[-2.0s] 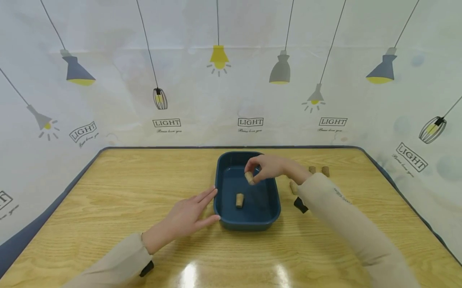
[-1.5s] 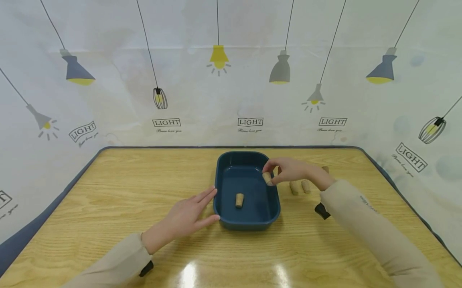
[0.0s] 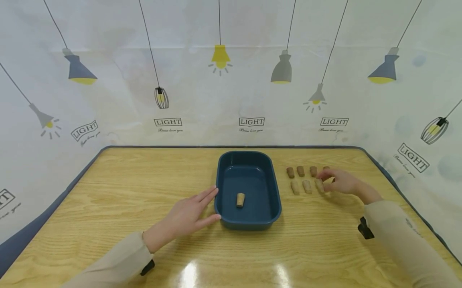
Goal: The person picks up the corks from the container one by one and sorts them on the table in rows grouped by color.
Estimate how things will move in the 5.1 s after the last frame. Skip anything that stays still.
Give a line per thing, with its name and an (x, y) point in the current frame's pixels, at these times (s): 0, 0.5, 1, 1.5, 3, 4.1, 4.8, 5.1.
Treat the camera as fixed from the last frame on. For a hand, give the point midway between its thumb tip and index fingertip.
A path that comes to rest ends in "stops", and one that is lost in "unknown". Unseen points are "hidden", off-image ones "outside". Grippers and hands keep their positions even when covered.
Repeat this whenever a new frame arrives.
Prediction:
right hand: (315, 180) (316, 183) (316, 183) (309, 176) (238, 163) (231, 182) (238, 193) (237, 194)

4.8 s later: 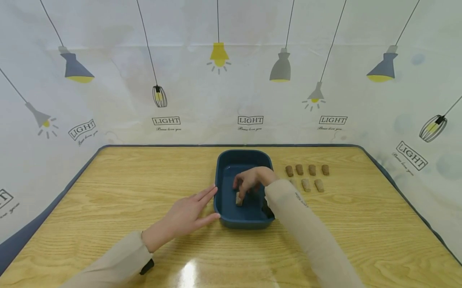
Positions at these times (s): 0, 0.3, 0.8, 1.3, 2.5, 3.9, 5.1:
light tan cork: (239, 198) (239, 199) (239, 198) (236, 189) (255, 170) (304, 180) (331, 185)
right hand: (237, 192) (235, 193) (235, 194) (235, 187) (253, 170) (301, 175) (326, 180)

